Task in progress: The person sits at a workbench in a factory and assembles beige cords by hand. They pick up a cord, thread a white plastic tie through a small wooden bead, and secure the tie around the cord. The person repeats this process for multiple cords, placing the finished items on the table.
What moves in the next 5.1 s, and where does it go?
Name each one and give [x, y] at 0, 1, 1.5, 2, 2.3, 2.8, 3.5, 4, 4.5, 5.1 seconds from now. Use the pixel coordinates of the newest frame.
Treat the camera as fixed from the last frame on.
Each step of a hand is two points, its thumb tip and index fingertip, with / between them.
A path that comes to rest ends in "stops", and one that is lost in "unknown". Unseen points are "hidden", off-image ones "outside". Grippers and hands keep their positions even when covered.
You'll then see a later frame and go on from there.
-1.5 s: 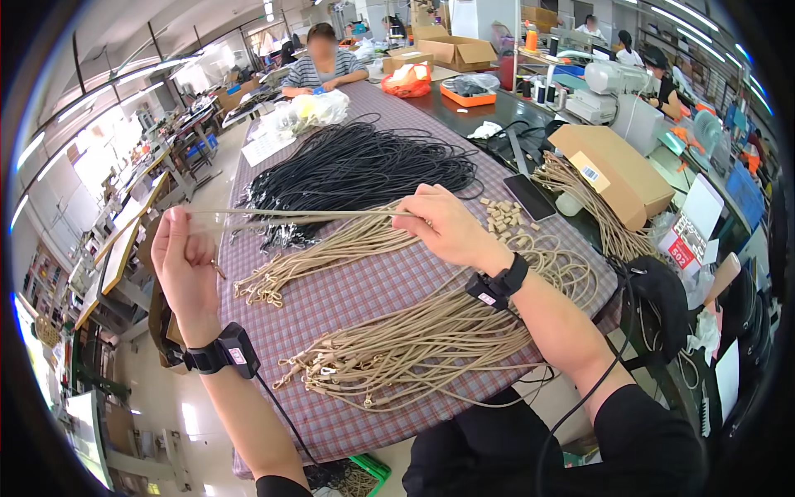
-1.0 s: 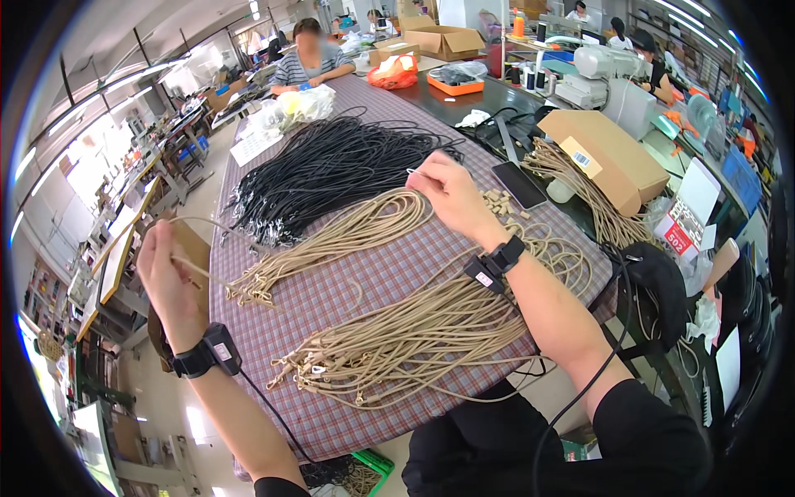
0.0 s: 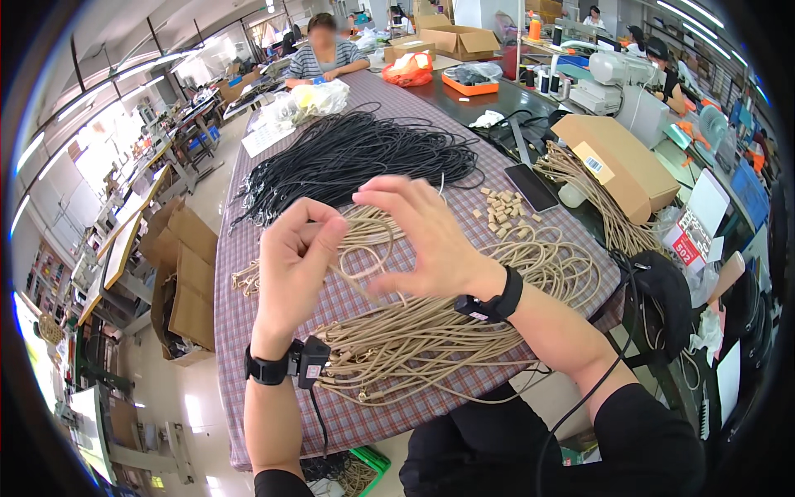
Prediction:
beige cord with metal clasps: [363, 252] [282, 236] [347, 241] [350, 251] [377, 250] [361, 266] [357, 273] [382, 259] [450, 262] [411, 277]
white plastic tie: [440, 189] [404, 215] [444, 193] [462, 161] [430, 169] [419, 178] [431, 196] [409, 259] [446, 214] [405, 203]
small wooden bead: hidden hidden hidden hidden hidden hidden hidden hidden [463, 216] [362, 199]
left hand: [341, 220]/[340, 229] [142, 246]/[153, 259] [256, 292]/[255, 297] [246, 310]/[245, 306] [388, 240]/[381, 215] [373, 237]/[388, 258] [389, 256]/[397, 263] [381, 241]/[384, 238] [461, 217]/[469, 207] [366, 207]/[368, 188]
right hand: [367, 285]/[362, 204] [396, 233]/[402, 231] [447, 190]/[450, 195] [442, 171]/[441, 183] [416, 195]/[411, 201] [406, 195]/[402, 202] [453, 146]/[446, 148] [381, 204]/[374, 221] [435, 159]/[426, 169] [398, 200]/[397, 205]

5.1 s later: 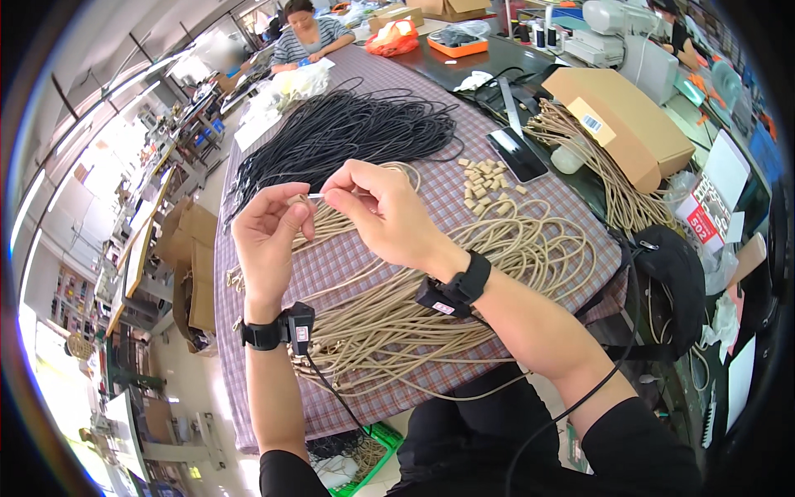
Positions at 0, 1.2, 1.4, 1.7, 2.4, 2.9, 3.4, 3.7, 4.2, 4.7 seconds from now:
beige cord with metal clasps: [354, 276] [338, 282] [336, 285] [331, 289] [366, 255] [396, 255] [338, 236] [340, 230] [333, 237] [361, 269]
white plastic tie: [342, 199] [341, 209] [337, 216] [327, 219] [357, 144] [446, 110] [461, 118] [473, 114] [456, 120] [383, 140]
small wooden bead: [302, 199] [323, 211] [325, 216] [318, 219] [369, 172] [432, 149] [436, 155] [432, 152] [425, 163] [373, 201]
left hand: [307, 206]/[307, 187] [314, 219]/[318, 181] [316, 219]/[315, 213] [308, 224]/[305, 223] [312, 214]/[291, 180] [296, 292]/[293, 274] [252, 309]/[251, 303] [251, 312]/[251, 308] [241, 310]/[238, 306] [336, 256]/[303, 200]
right hand: [332, 197]/[334, 201] [333, 209]/[331, 208] [330, 219]/[322, 215] [323, 230]/[307, 224] [366, 170]/[361, 178] [435, 132]/[424, 138] [442, 139]/[436, 145] [443, 136]/[436, 135] [432, 141]/[424, 147] [372, 185]/[363, 195]

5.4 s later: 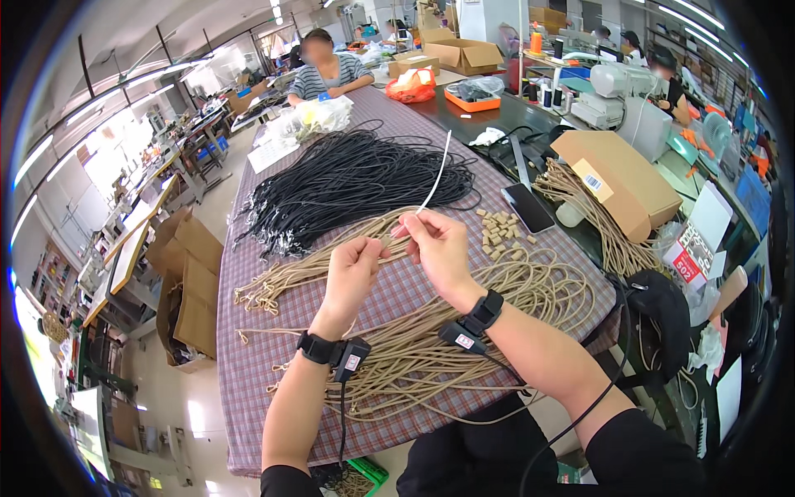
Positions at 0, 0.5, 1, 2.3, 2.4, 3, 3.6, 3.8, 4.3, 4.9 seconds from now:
beige cord with metal clasps: [388, 257] [352, 248] [376, 262] [332, 302] [332, 300] [370, 264] [381, 263] [377, 265] [385, 265] [441, 207]
white plastic tie: [439, 174] [395, 228] [435, 242] [431, 258] [431, 257] [434, 234] [394, 237] [444, 227] [411, 239] [550, 158]
small wooden bead: [404, 229] [360, 234] [388, 256] [402, 260] [401, 259] [368, 259] [377, 264] [368, 266] [378, 266] [318, 265]
left hand: [376, 238]/[384, 256] [357, 237]/[357, 244] [388, 259]/[385, 265] [401, 273]/[392, 274] [400, 273]/[391, 275] [372, 261]/[367, 272] [379, 267]/[373, 279] [368, 266]/[363, 279] [381, 267]/[376, 280] [322, 255]/[316, 273]
right hand: [404, 219]/[397, 227] [375, 244]/[368, 231] [395, 262]/[395, 257] [407, 268]/[407, 263] [405, 268]/[406, 263] [425, 240]/[428, 237] [402, 242]/[398, 242] [459, 180]/[447, 187] [396, 262]/[400, 258] [546, 145]/[537, 165]

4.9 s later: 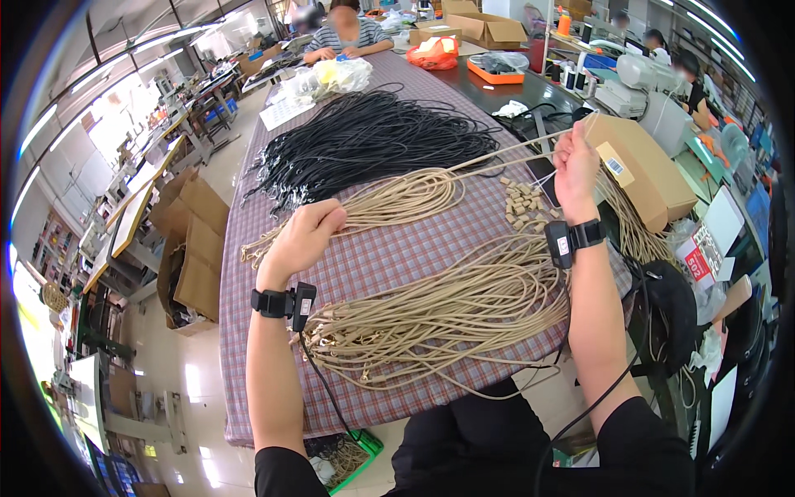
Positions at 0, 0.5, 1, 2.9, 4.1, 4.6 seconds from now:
beige cord with metal clasps: [472, 168] [368, 216] [392, 217] [396, 220] [402, 224] [392, 216]
white plastic tie: [581, 134] [546, 140] [444, 223] [438, 232] [428, 239] [444, 217]
small wooden bead: [338, 220] [349, 216] [408, 217] [415, 216] [414, 223] [410, 215]
left hand: [343, 210]/[334, 229] [347, 217]/[355, 216] [397, 224]/[398, 213] [402, 222]/[403, 220] [406, 224]/[405, 222] [389, 218]/[385, 217]
right hand: [579, 120]/[569, 139] [521, 134]/[530, 126] [426, 227]/[419, 211] [436, 223]/[424, 207] [436, 230]/[424, 220] [432, 219]/[426, 209]

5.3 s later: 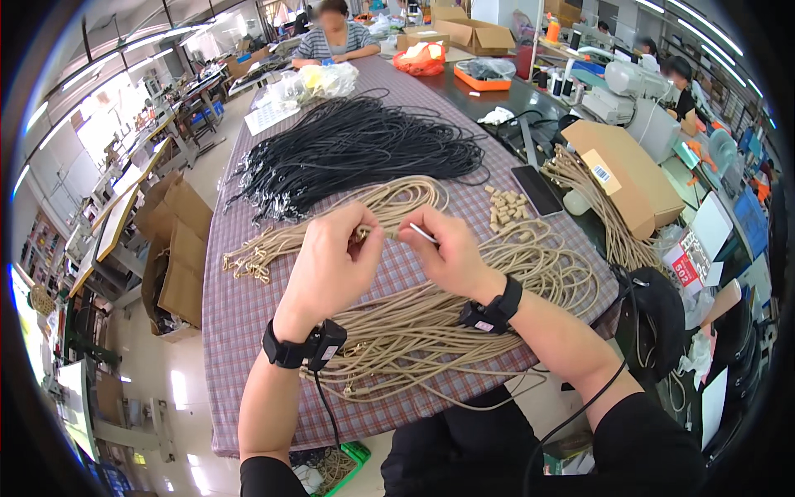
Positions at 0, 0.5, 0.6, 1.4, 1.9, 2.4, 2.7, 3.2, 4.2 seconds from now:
beige cord with metal clasps: [379, 232] [383, 238] [385, 239] [384, 234] [381, 245] [376, 253] [400, 247] [409, 242] [383, 246]
white plastic tie: [424, 234] [412, 255] [412, 254] [431, 243] [422, 255] [405, 257] [427, 258] [433, 257] [423, 262]
small wooden bead: [391, 232] [391, 236] [393, 236] [396, 233] [390, 245] [392, 250] [407, 244] [414, 239] [388, 244]
left hand: [377, 232]/[371, 233] [384, 241]/[382, 241] [385, 241]/[386, 240] [391, 241]/[390, 233] [382, 259]/[390, 239] [371, 249]/[351, 228] [413, 249]/[415, 219] [416, 246]/[411, 244] [377, 258]/[366, 266]
right hand: [402, 234]/[403, 230] [405, 248]/[398, 237] [408, 247]/[401, 238] [406, 239]/[406, 237] [396, 255]/[399, 253] [403, 253]/[403, 249] [410, 256]/[401, 248] [417, 252]/[404, 243] [399, 254]/[408, 247]

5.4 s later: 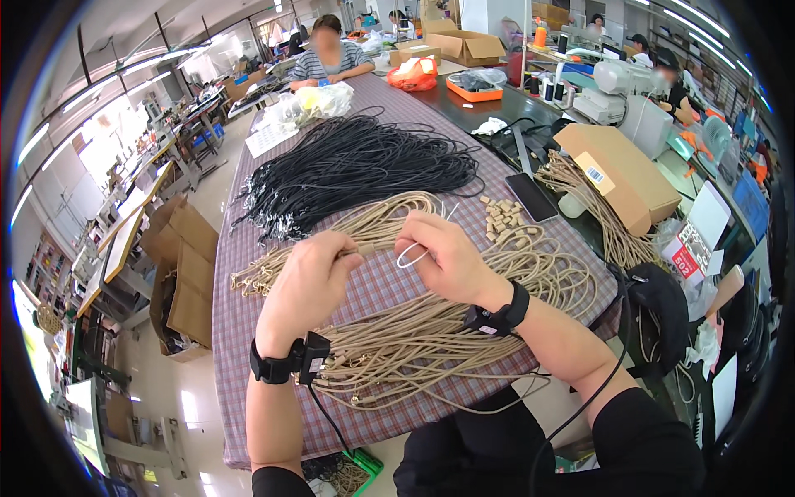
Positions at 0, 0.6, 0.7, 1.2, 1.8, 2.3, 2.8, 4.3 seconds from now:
white plastic tie: [415, 251] [415, 242] [417, 245] [413, 226] [417, 223] [394, 231] [418, 244] [416, 257]
left hand: [356, 257]/[353, 250] [368, 250]/[369, 248] [370, 252]/[372, 250] [378, 251]/[379, 242] [367, 243]/[364, 242] [369, 242]/[366, 240] [371, 243]/[368, 241] [374, 257]/[378, 256]
right hand: [408, 251]/[404, 246] [398, 250]/[395, 241] [398, 252]/[394, 242] [398, 247]/[396, 235] [398, 242]/[394, 238] [393, 252]/[403, 252] [394, 253]/[392, 249] [394, 260]/[393, 259]

